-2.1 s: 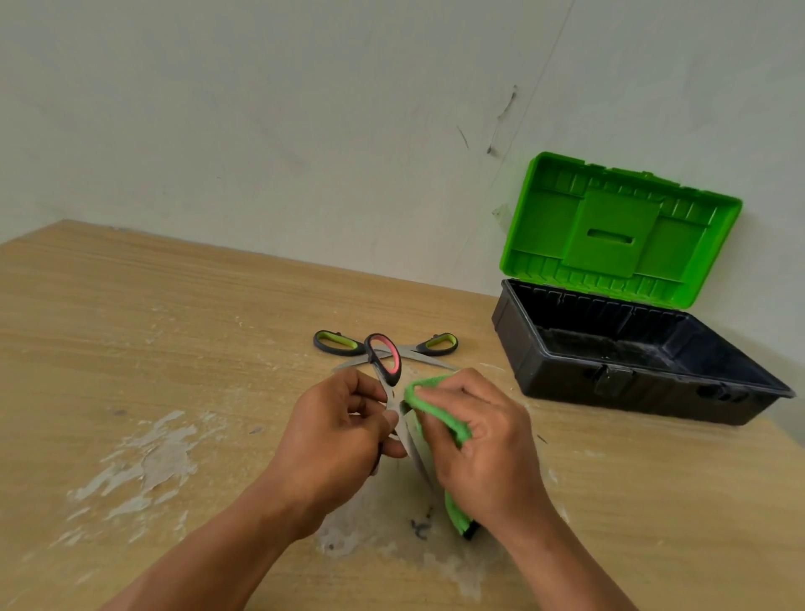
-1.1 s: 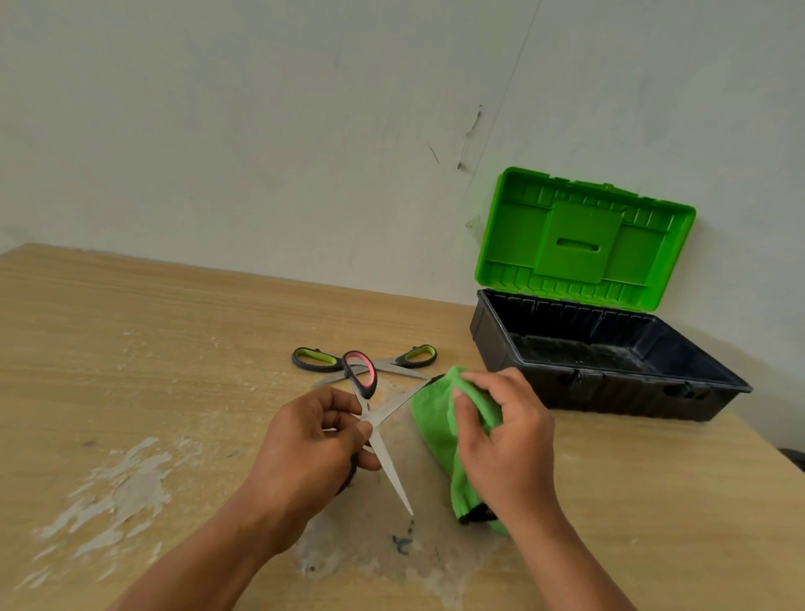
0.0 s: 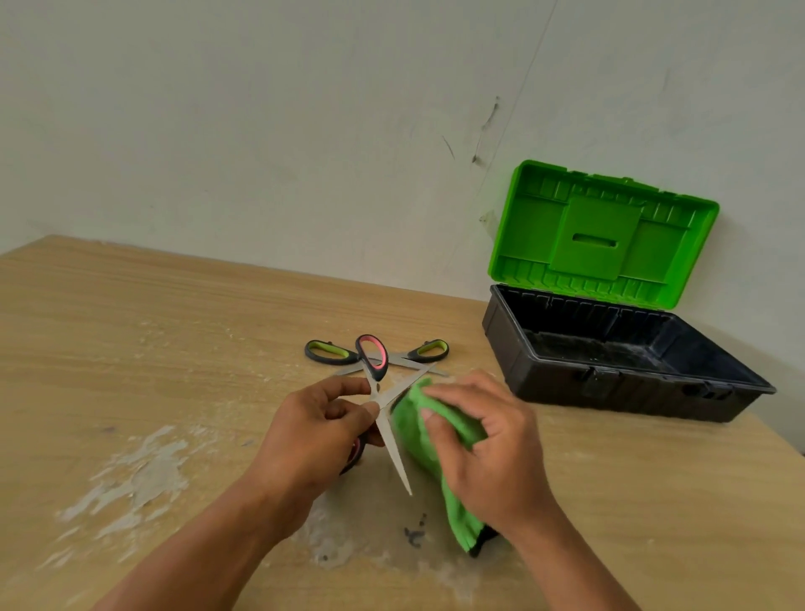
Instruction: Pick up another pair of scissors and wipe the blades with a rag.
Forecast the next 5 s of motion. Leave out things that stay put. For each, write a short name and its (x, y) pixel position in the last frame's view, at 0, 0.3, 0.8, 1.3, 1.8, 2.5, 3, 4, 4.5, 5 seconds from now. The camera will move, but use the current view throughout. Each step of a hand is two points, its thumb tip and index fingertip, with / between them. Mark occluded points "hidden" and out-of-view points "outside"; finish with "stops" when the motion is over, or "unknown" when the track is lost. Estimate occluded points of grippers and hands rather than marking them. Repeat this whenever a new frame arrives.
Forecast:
pink-and-black-handled scissors: (380, 402) (389, 406) (398, 387) (380, 393) (376, 402) (371, 398) (367, 396) (367, 394) (384, 406) (382, 406)
green rag with black trim: (430, 441) (422, 453) (430, 452) (428, 448) (428, 479) (418, 491) (417, 495) (421, 511) (433, 505) (425, 499)
left hand: (375, 404)/(378, 388) (387, 411)/(396, 388) (385, 429)/(397, 392) (370, 402)/(387, 396) (364, 399)/(379, 396) (357, 397)/(373, 395) (354, 396)/(369, 393) (352, 396)/(370, 394) (370, 404)/(383, 401) (371, 407)/(383, 407)
right hand: (428, 403)/(424, 384) (411, 406)/(406, 381) (400, 428)/(390, 398) (395, 426)/(379, 400) (389, 461)/(368, 451) (384, 446)/(364, 436) (387, 452)/(367, 446) (382, 468)/(364, 461) (393, 446)/(376, 436) (395, 444)/(374, 434)

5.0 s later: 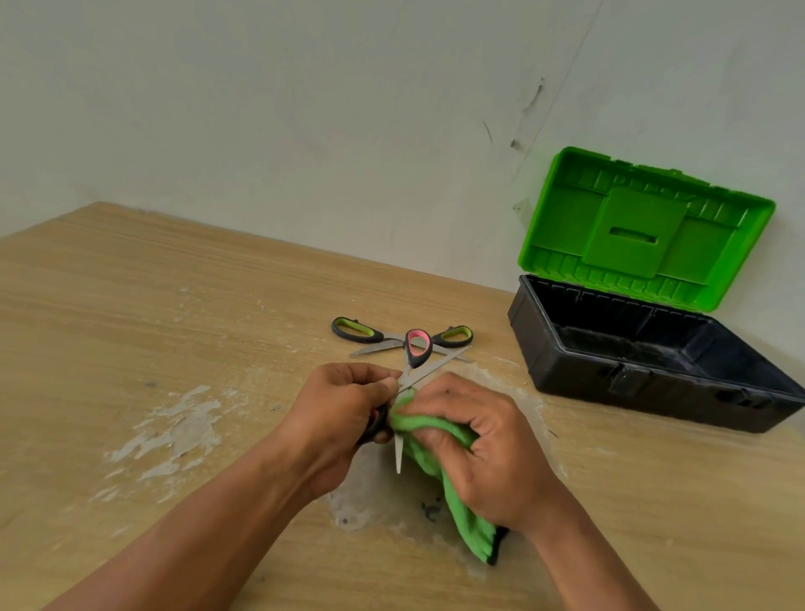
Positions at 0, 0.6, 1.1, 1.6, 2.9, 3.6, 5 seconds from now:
pink-and-black-handled scissors: (405, 382) (399, 373) (399, 372) (402, 372) (410, 375) (395, 358) (464, 306)
green rag with black trim: (443, 472) (428, 483) (419, 480) (421, 462) (429, 458) (509, 402) (468, 444)
left hand: (394, 382)/(406, 383) (392, 379)/(406, 382) (389, 380)/(404, 382) (394, 383)/(411, 385) (395, 382)/(409, 386) (381, 363)/(397, 362) (447, 301)/(425, 281)
right hand: (417, 418)/(397, 407) (401, 431)/(381, 414) (391, 440)/(371, 420) (404, 409)/(388, 387) (423, 403)/(405, 380) (547, 353)/(552, 331) (466, 377)/(464, 369)

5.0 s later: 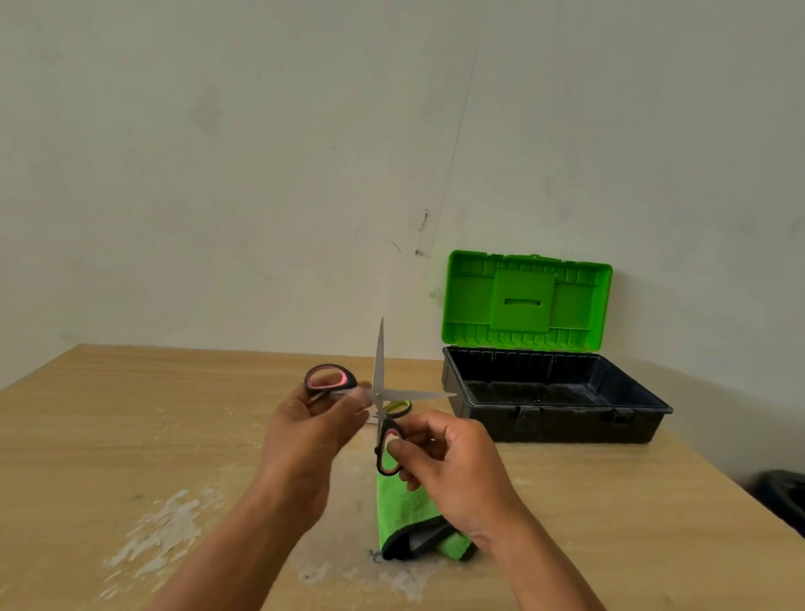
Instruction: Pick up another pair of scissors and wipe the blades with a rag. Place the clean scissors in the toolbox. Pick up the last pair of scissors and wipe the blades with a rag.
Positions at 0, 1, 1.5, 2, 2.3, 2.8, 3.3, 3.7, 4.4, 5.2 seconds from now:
pink-and-black-handled scissors: (379, 396) (441, 380) (485, 340) (500, 386) (492, 392) stops
green-and-black-handled scissors: (396, 408) (396, 408) (396, 408) (396, 408) (396, 408) (396, 408) (396, 408) (358, 396) (336, 408) (321, 404)
green rag with black trim: (413, 517) (413, 517) (413, 517) (413, 517) (413, 517) (413, 517) (413, 517) (413, 517) (413, 517) (418, 495)
left hand: (365, 395)/(353, 382) (416, 388)/(408, 384) (442, 330)/(440, 325) (426, 364)/(428, 355) (411, 368)/(413, 361) (361, 365)/(363, 358) (321, 409)/(329, 394) (318, 421)/(327, 404) (330, 439)/(336, 442) (322, 426)/(332, 422)
right hand: (389, 444)/(388, 438) (472, 379)/(470, 366) (498, 346)/(491, 341) (502, 404)/(518, 398) (491, 410)/(509, 397) (478, 358)/(486, 372) (413, 398)/(397, 378) (415, 412)/(387, 397) (361, 364)/(342, 363) (391, 442)/(386, 437)

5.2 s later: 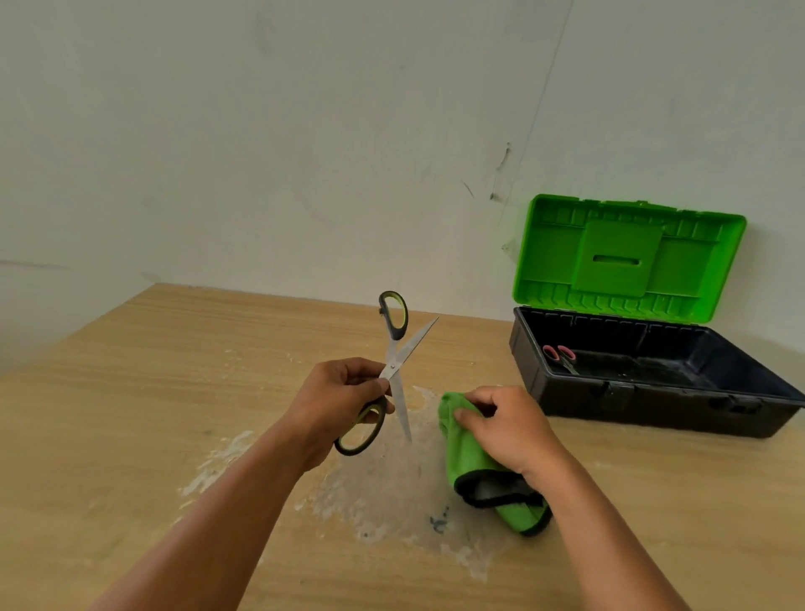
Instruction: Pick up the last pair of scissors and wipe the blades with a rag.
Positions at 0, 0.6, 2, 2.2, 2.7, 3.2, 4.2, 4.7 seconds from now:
green-and-black-handled scissors: (392, 369) (380, 368) (359, 384) (366, 389) (369, 401) (374, 408) (356, 417) (357, 416)
green rag with black trim: (479, 462) (458, 450) (483, 478) (469, 449) (440, 485) (445, 474) (442, 512) (441, 509)
left hand: (383, 383)/(393, 380) (391, 402)/(391, 386) (377, 388)/(382, 374) (387, 402)/(395, 381) (396, 421)/(406, 400) (398, 425)/(412, 408) (389, 421)/(403, 408) (388, 420)/(402, 408)
right hand: (455, 407)/(449, 401) (447, 401)/(430, 391) (466, 438)/(452, 421) (456, 417)/(460, 381) (420, 427)/(404, 412) (429, 421)/(413, 407) (409, 462)/(387, 454) (410, 462)/(386, 453)

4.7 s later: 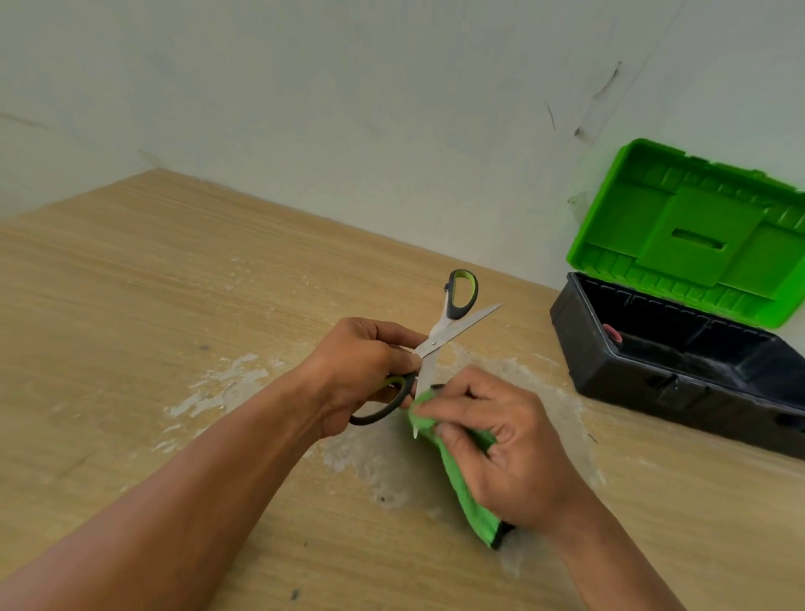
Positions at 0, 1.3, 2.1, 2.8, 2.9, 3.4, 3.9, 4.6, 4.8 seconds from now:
green-and-black-handled scissors: (433, 344) (452, 346) (436, 350) (434, 342) (435, 344) (432, 342) (443, 347) (436, 351) (425, 345)
green rag with black trim: (459, 472) (452, 432) (436, 440) (428, 462) (427, 450) (420, 444) (444, 435) (449, 439) (443, 446)
left hand: (414, 363)/(433, 353) (421, 373)/(444, 370) (416, 371)/(436, 365) (413, 368)/(435, 358) (415, 365)/(433, 358) (413, 364)/(434, 358) (422, 369)/(445, 362) (415, 366)/(433, 367) (408, 367)/(421, 363)
right hand: (437, 415)/(412, 401) (460, 371)/(444, 349) (442, 387)/(424, 366) (426, 410)/(408, 395) (433, 397)/(419, 383) (430, 394)/(417, 380) (455, 378)/(441, 362) (446, 379)/(430, 363) (431, 402)/(413, 394)

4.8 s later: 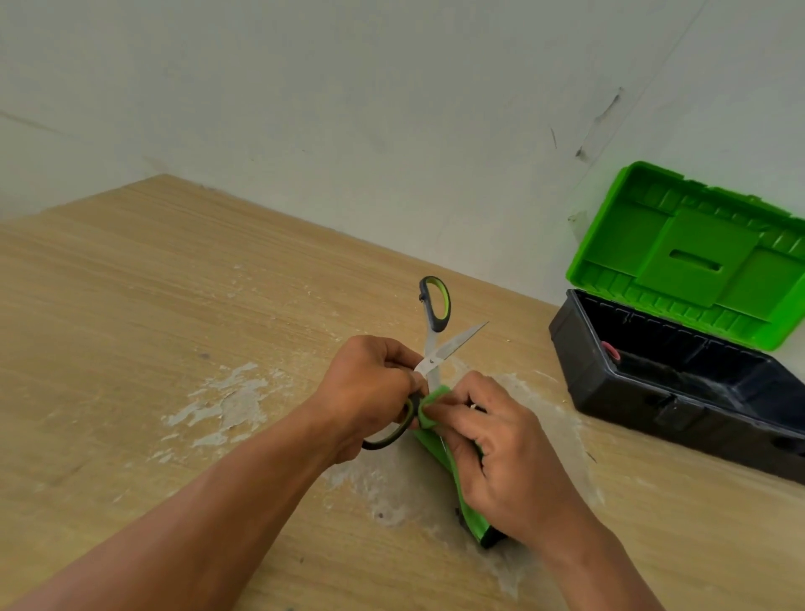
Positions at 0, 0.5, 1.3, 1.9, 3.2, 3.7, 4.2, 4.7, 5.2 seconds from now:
green-and-black-handled scissors: (433, 360) (449, 363) (493, 369) (471, 360) (485, 382) (478, 381) (463, 390) (459, 395) (459, 398)
green rag with black trim: (450, 464) (512, 419) (491, 423) (521, 409) (504, 394) (537, 382) (479, 414) (473, 418) (473, 421)
left hand: (415, 382)/(429, 379) (433, 382)/(444, 379) (474, 412)/(489, 408) (457, 383)/(469, 376) (465, 401)/(480, 399) (461, 400)/(474, 397) (453, 399)/(468, 393) (452, 401)/(461, 395) (449, 403)/(458, 398)
right hand: (439, 418)/(420, 410) (545, 369)/(543, 357) (503, 360)/(507, 380) (559, 357)/(563, 367) (531, 365)/(529, 336) (585, 360)/(591, 340) (476, 388)/(469, 359) (473, 392)/(471, 363) (476, 393)/(475, 364)

